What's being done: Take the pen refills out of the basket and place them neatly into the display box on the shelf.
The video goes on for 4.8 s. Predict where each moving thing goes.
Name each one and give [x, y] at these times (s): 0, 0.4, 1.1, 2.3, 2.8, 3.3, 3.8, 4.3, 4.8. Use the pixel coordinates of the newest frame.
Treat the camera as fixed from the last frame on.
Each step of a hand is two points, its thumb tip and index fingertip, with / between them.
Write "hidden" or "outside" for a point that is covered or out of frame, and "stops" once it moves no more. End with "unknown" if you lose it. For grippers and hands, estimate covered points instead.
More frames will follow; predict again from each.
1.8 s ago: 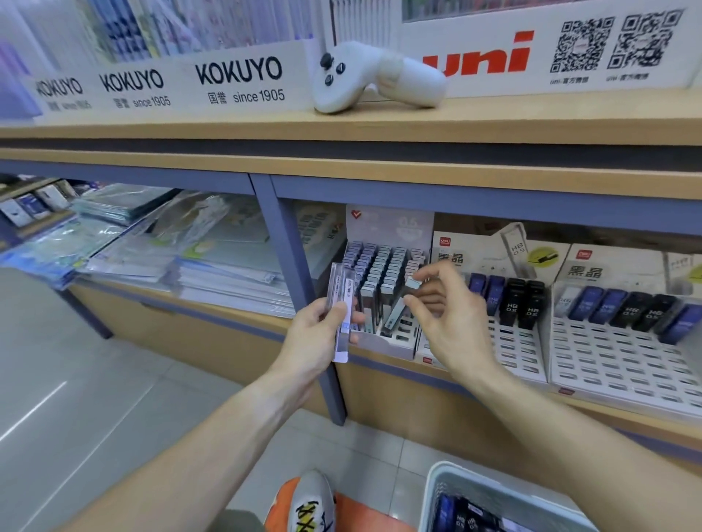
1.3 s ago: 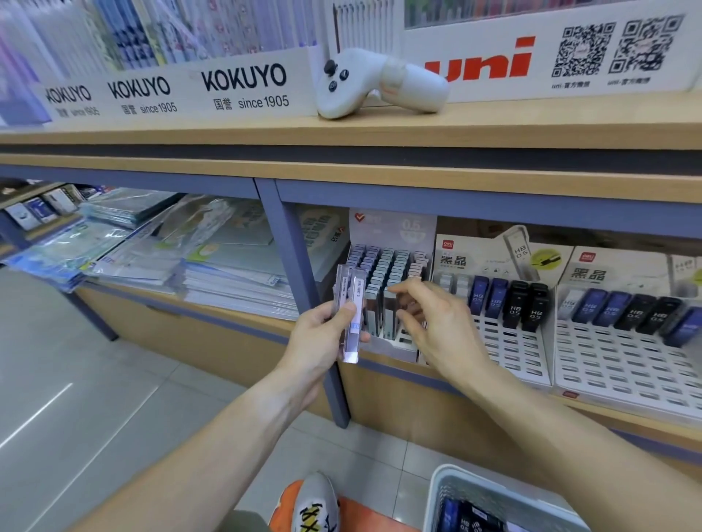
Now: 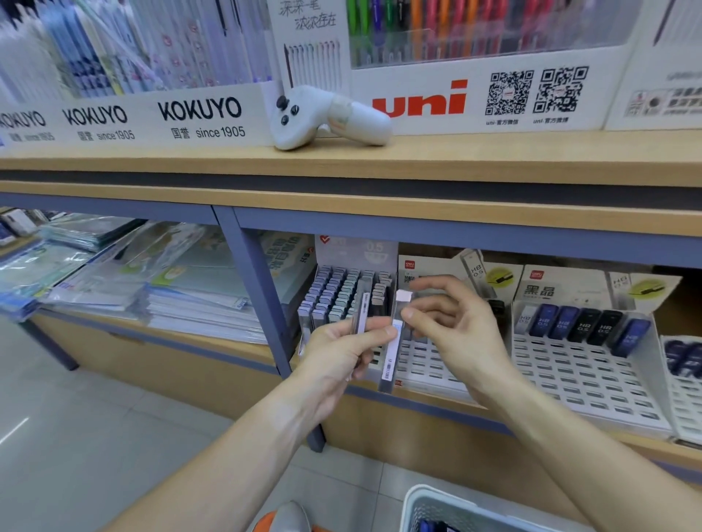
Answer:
pale pink lead refill tube: [394, 341] [387, 317] [383, 319] hidden hidden hidden hidden hidden hidden
pale pink lead refill tube: [362, 316] [327, 314] [331, 317] [344, 310] [370, 327] [383, 321] [381, 324] [377, 333] [374, 330]
left hand: [395, 332]/[392, 325] [335, 310]/[359, 308] [333, 314]/[354, 310] [348, 306]/[344, 301] [376, 316]/[374, 303] [361, 332]/[376, 309] [357, 340]/[377, 311] [351, 343]/[371, 320] [372, 352]/[380, 319]
right hand: [404, 310]/[412, 288] [401, 307]/[406, 293] [395, 310]/[394, 296] [397, 293]/[390, 283] [383, 308]/[389, 281] [392, 312]/[393, 296] [390, 315]/[391, 300] [383, 327]/[382, 311] [389, 345]/[375, 312]

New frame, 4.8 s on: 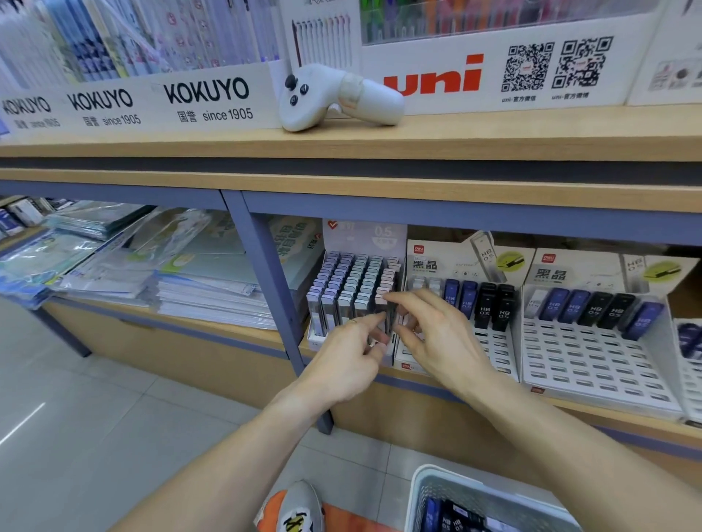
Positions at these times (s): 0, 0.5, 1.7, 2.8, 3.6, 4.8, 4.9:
pale pink lead refill tube: hidden hidden hidden [509, 407] [391, 321] [379, 324] [379, 324]
left hand: [382, 337]/[389, 304] [461, 511]/[478, 482] outside [512, 447]/[497, 433] [357, 361]/[382, 316] [415, 363]/[415, 341] [441, 404]/[443, 379]
right hand: [399, 330]/[385, 297] outside/[504, 530] outside [538, 387]/[541, 360] [405, 312]/[409, 303] [421, 370]/[423, 341] [446, 410]/[450, 381]

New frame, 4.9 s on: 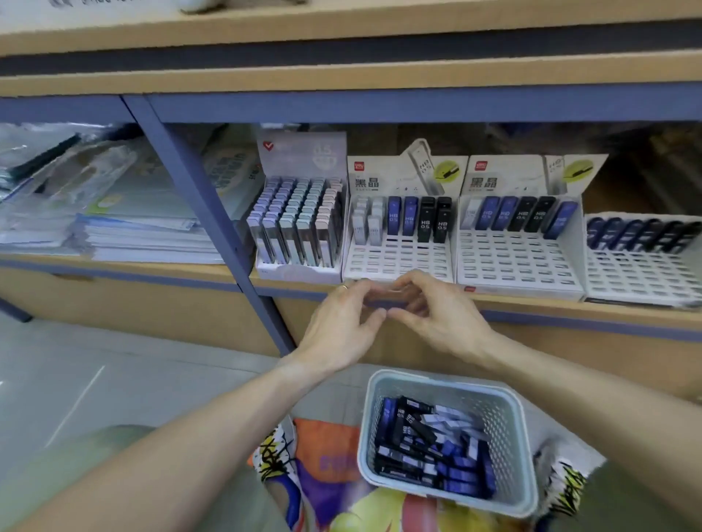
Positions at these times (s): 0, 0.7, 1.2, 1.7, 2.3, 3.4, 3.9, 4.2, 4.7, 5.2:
grey HB refill case: hidden hidden hidden hidden hidden [442, 238] [428, 235] [423, 234] [412, 240] [386, 244]
grey HB refill case: hidden hidden hidden hidden hidden [424, 238] [404, 236] [395, 234] [386, 243] [354, 256]
left hand: [384, 308]/[386, 287] [446, 463]/[446, 432] [447, 440]/[439, 402] [437, 439]/[445, 419] [447, 438]/[430, 408] [458, 261]/[465, 251] [442, 235]/[456, 230] [426, 233]/[436, 232] [415, 240]/[425, 241] [382, 248]/[390, 249]
right hand: [388, 312]/[392, 288] [485, 467]/[474, 444] [477, 448]/[465, 412] [477, 445]/[459, 416] [457, 426]/[460, 418] [476, 200]/[466, 180] [424, 217]/[416, 187] [424, 216]/[423, 194] [426, 214]/[416, 198] [393, 220]/[392, 209]

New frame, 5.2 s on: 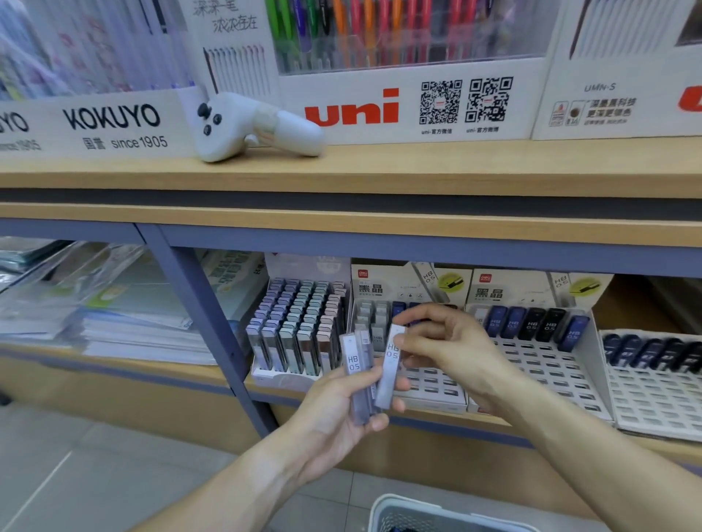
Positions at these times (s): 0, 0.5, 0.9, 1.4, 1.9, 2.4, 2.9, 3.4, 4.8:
grey HB refill case: [389, 366] [370, 333] [358, 341] [359, 338] [359, 338] [359, 338] [359, 338] hidden hidden
grey HB refill case: hidden hidden [346, 391] [353, 387] [375, 376] [387, 331] [382, 342] hidden hidden
grey HB refill case: hidden hidden hidden [340, 398] [357, 395] [359, 391] [360, 387] [370, 380] [361, 345]
grey HB refill case: [354, 376] [338, 400] [332, 394] [328, 385] [346, 384] [347, 392] [347, 387] stops
left hand: [384, 371]/[394, 367] [349, 400]/[357, 397] [343, 395]/[354, 385] [352, 391]/[357, 380] [374, 388]/[378, 385] [357, 384]/[374, 386] [360, 382]/[376, 377] [374, 379]/[380, 378] [355, 389]/[348, 378]
right hand: [397, 340]/[396, 327] [376, 326]/[380, 317] [361, 340]/[361, 333] [361, 335]/[361, 330] [379, 356]/[377, 337] [398, 323]/[402, 313] [392, 334]/[383, 324] [379, 352]/[372, 339] [377, 359]/[356, 335]

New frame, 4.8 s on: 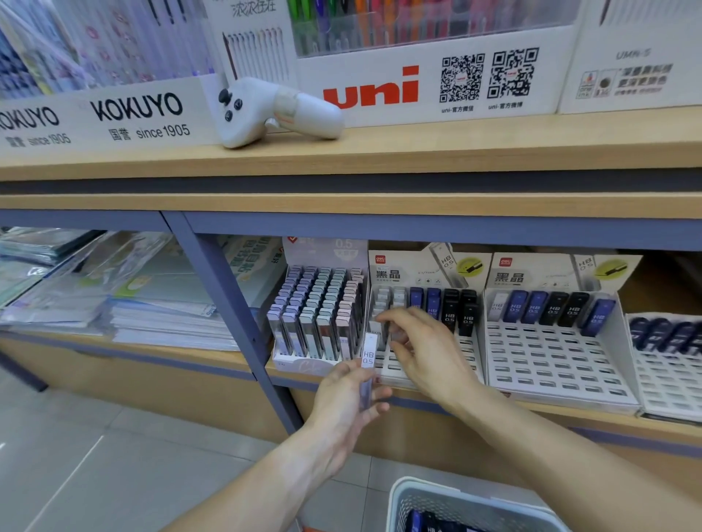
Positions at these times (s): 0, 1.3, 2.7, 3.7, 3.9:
grey HB refill case: [367, 370] [399, 334] [391, 331] stops
left hand: [375, 372]/[368, 362] [395, 374]/[395, 325] outside outside/[430, 527] outside/[424, 526]
right hand: [397, 343]/[375, 320] [406, 329]/[404, 317] outside outside outside

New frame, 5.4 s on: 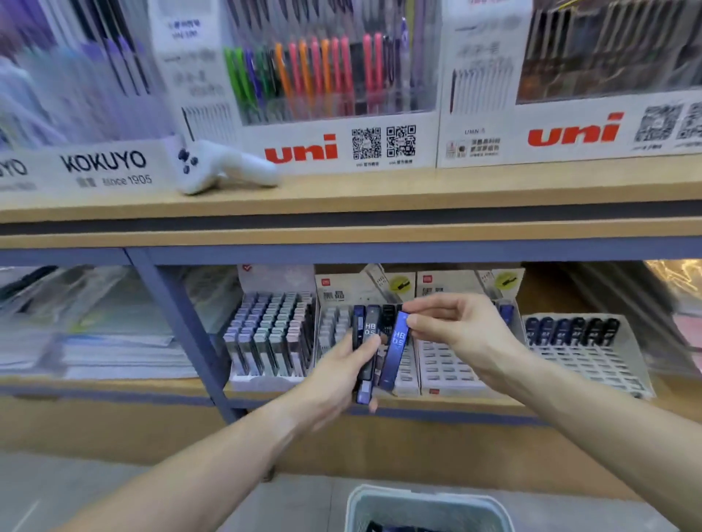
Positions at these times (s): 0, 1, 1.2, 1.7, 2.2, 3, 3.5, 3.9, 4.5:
blue HB refill case: [395, 351] [362, 323] stops
black HB refill case: [371, 342] [353, 364] [345, 370] [350, 360] [367, 357] [399, 323] [398, 323] hidden hidden
blue HB refill case: [359, 346] hidden hidden [339, 374] [352, 377] [362, 364] [367, 360] [376, 360] [377, 333]
black HB refill case: hidden [337, 367] [332, 368] [328, 366] [343, 366] [348, 358] [353, 361] [364, 360] [349, 364]
left hand: [378, 335]/[386, 333] [362, 359]/[360, 366] [354, 368]/[362, 372] [353, 363]/[359, 362] [368, 367]/[372, 368] [358, 355]/[377, 356] [365, 359]/[372, 356] [377, 361]/[384, 357] [362, 362]/[372, 361]
right hand: [409, 321]/[405, 310] [371, 319]/[366, 310] [367, 325]/[362, 316] [364, 321]/[359, 317] [365, 341]/[372, 324] [400, 319]/[398, 309] [395, 330]/[388, 320] [372, 336]/[383, 330] [386, 315]/[387, 307]

